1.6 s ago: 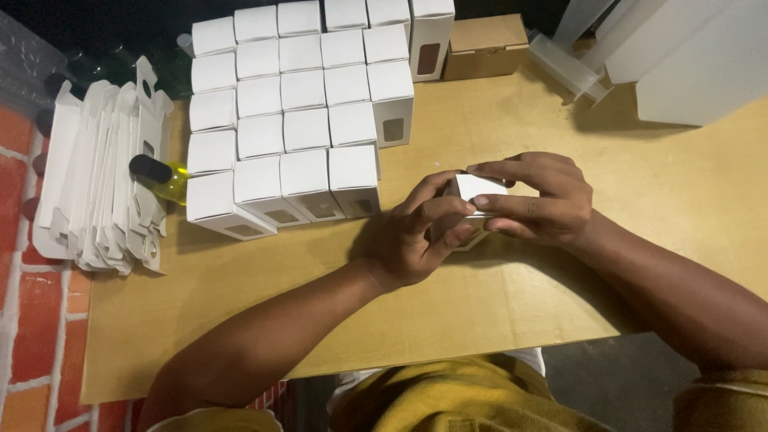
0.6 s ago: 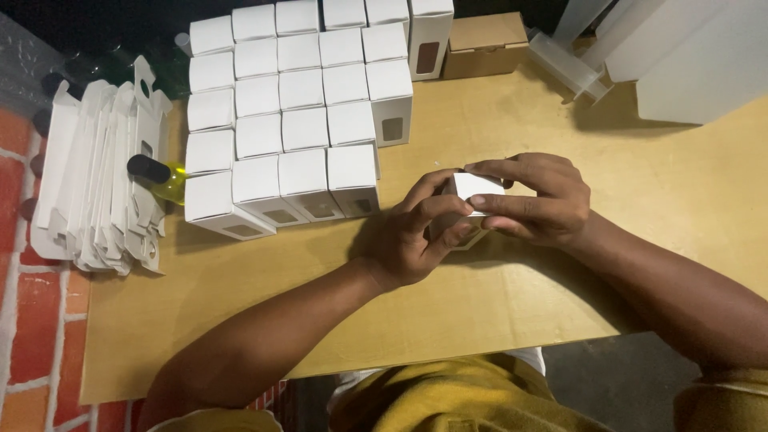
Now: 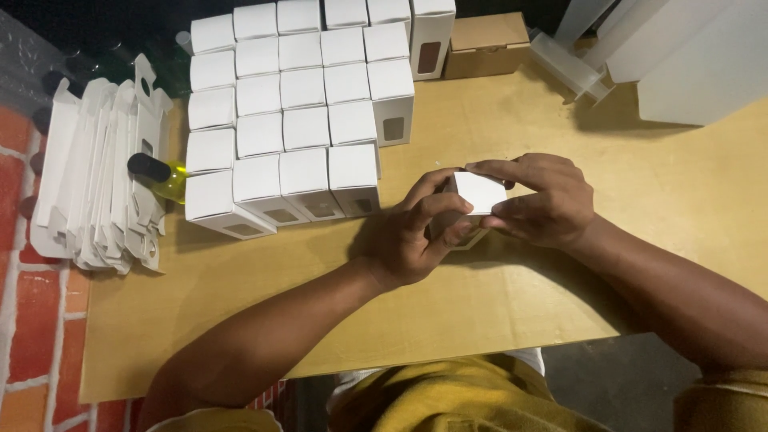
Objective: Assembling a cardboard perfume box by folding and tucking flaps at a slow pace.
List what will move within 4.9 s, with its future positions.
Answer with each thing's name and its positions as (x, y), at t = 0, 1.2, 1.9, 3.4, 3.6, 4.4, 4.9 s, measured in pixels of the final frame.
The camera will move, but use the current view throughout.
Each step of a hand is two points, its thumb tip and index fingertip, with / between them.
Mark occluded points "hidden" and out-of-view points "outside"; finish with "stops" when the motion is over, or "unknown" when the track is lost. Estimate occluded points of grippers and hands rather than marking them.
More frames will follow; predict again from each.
white cardboard perfume box with window: (473, 206) (468, 202) (465, 203) (474, 186) (470, 184) (456, 181) (461, 185)
left hand: (465, 230)/(462, 208) (461, 218)/(452, 193) (456, 217)/(455, 183) (471, 222)/(456, 161) (466, 214)/(452, 164) (466, 208)/(428, 133) (468, 222)/(450, 145)
right hand: (480, 216)/(498, 212) (481, 210)/(493, 174) (482, 212)/(465, 182) (511, 158)/(497, 117) (517, 199)/(504, 138) (468, 205)/(478, 170) (468, 210)/(479, 180)

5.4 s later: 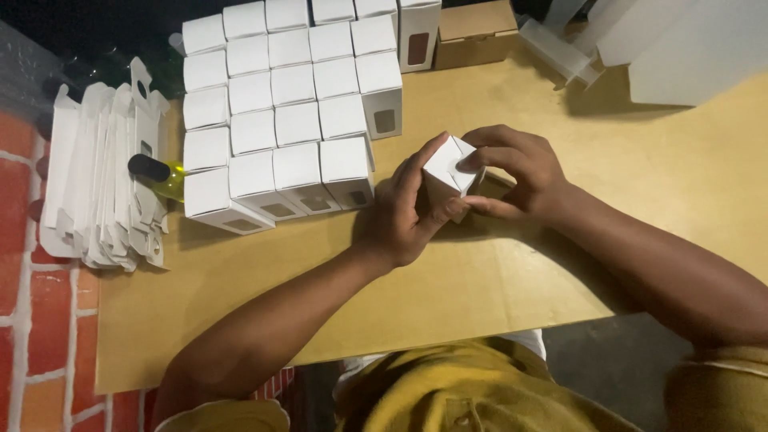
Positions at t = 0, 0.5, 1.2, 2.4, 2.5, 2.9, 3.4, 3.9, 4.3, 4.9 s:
left hand: (460, 208)/(440, 135) (472, 224)/(437, 149) (458, 209)/(429, 146) (448, 201)/(439, 132) (442, 201)/(439, 131) (443, 198)/(439, 141) (440, 197)/(440, 142) (445, 195)/(422, 128) (439, 186)/(421, 125) (450, 212)/(427, 123)
right hand: (461, 201)/(464, 165) (458, 210)/(465, 177) (461, 191)/(460, 174) (472, 188)/(472, 160) (473, 192)/(471, 163) (465, 188)/(458, 182) (464, 191)/(458, 190) (471, 185)/(467, 121) (478, 219)/(474, 116) (483, 226)/(463, 145)

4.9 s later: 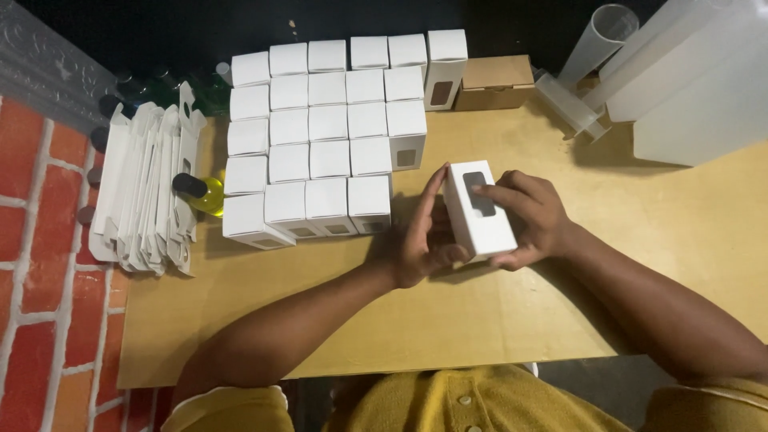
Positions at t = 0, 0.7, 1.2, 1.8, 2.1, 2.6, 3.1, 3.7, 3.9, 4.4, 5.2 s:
white cardboard perfume box with window: (478, 211) (484, 208) (481, 213) (479, 213) (480, 214) (457, 215) (472, 209) (475, 212) (476, 210) (495, 207) (498, 173)
left hand: (463, 256)/(447, 168) (473, 265)/(443, 167) (462, 235)/(448, 174) (453, 216)/(452, 185) (450, 218)/(449, 185) (454, 224)/(438, 163) (467, 246)/(458, 197) (470, 244)/(453, 185) (472, 241)/(455, 183) (474, 250)/(462, 193) (466, 234)/(464, 209)
right hand: (491, 266)/(478, 190) (518, 240)/(490, 183) (518, 252)/(489, 211) (519, 239)/(493, 199) (517, 241)/(487, 201) (473, 266)/(473, 180) (471, 261)/(494, 169) (492, 248)/(483, 176) (494, 244)/(481, 174) (526, 227)/(526, 172) (526, 189)/(528, 147)

